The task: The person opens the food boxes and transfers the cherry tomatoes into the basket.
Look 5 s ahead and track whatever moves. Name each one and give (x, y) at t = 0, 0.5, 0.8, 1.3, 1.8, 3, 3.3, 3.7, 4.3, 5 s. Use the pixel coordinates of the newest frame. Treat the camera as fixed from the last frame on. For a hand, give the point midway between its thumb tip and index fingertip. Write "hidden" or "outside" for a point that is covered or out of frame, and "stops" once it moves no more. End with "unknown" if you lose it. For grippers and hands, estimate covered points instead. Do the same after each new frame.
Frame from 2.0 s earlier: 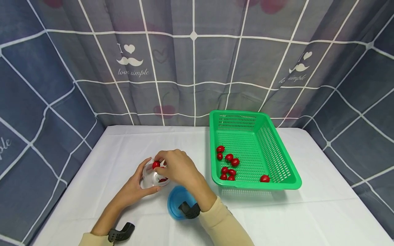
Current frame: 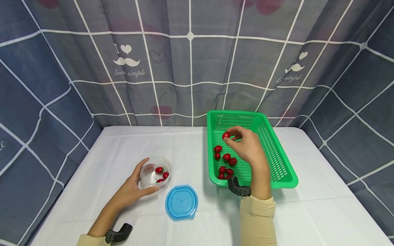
red cherry tomato: (226, 137) (228, 139) (219, 164) stops
red cherry tomato: (159, 170) (159, 170) (159, 170) (159, 170) (159, 170) (159, 170) (159, 170) (159, 170) (155, 174) (150, 178)
right hand: (225, 136) (227, 138) (227, 139) (221, 136) (204, 139) (168, 156) (158, 164) (153, 171) (152, 176) (148, 178)

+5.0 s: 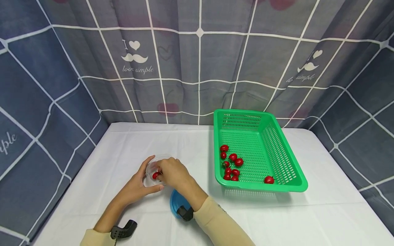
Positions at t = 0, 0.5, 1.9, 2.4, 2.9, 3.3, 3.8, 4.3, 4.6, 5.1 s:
red cherry tomato: (156, 176) (155, 176) (155, 170) (160, 160) (174, 149) (189, 142) (212, 134) (228, 133) (233, 135) (231, 137)
right hand: (153, 176) (153, 180) (151, 173) (156, 162) (170, 152) (185, 145) (208, 135) (225, 133) (229, 134) (230, 135)

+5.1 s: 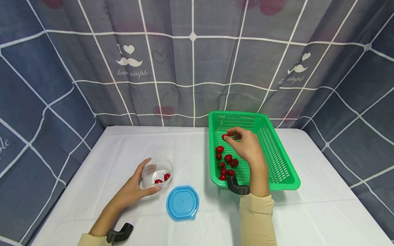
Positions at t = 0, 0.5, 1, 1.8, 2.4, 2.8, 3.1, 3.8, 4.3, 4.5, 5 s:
red cherry tomato: (226, 137) (224, 151) stops
right hand: (225, 135) (222, 135) (206, 138) (186, 148) (170, 159) (162, 167) (158, 172) (152, 181) (152, 184) stops

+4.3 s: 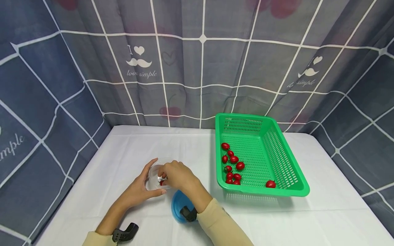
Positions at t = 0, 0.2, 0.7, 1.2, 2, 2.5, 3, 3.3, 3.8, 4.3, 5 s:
red cherry tomato: (163, 182) (162, 182) (163, 181) (161, 175) (173, 158) (190, 148) (208, 143) (219, 141) (232, 143) (230, 151) (228, 163)
right hand: (158, 184) (158, 185) (158, 185) (156, 180) (167, 162) (186, 153) (206, 145) (217, 142) (230, 142) (233, 143) (222, 143)

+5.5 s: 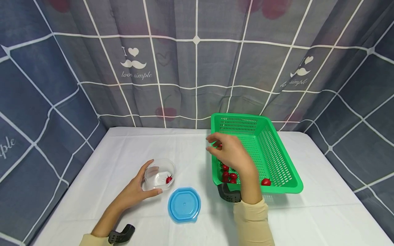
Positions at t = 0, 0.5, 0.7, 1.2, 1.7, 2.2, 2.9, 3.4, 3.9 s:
red cherry tomato: (169, 179) (169, 179) (169, 179) (169, 179) (169, 179) hidden hidden (154, 182) (154, 181)
right hand: (205, 146) (192, 151) (186, 154) (173, 161) (160, 175) (162, 178) (159, 185) (152, 185) (150, 185)

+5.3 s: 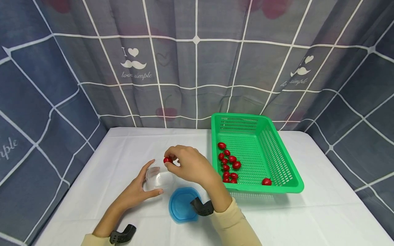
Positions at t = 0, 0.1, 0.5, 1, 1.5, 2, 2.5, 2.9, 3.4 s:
red cherry tomato: (167, 161) (171, 158) (189, 149) (213, 141) (230, 141) (232, 144) (234, 160) stops
right hand: (163, 163) (166, 162) (185, 153) (209, 143) (228, 142) (231, 145) (232, 144) (234, 141) (237, 136)

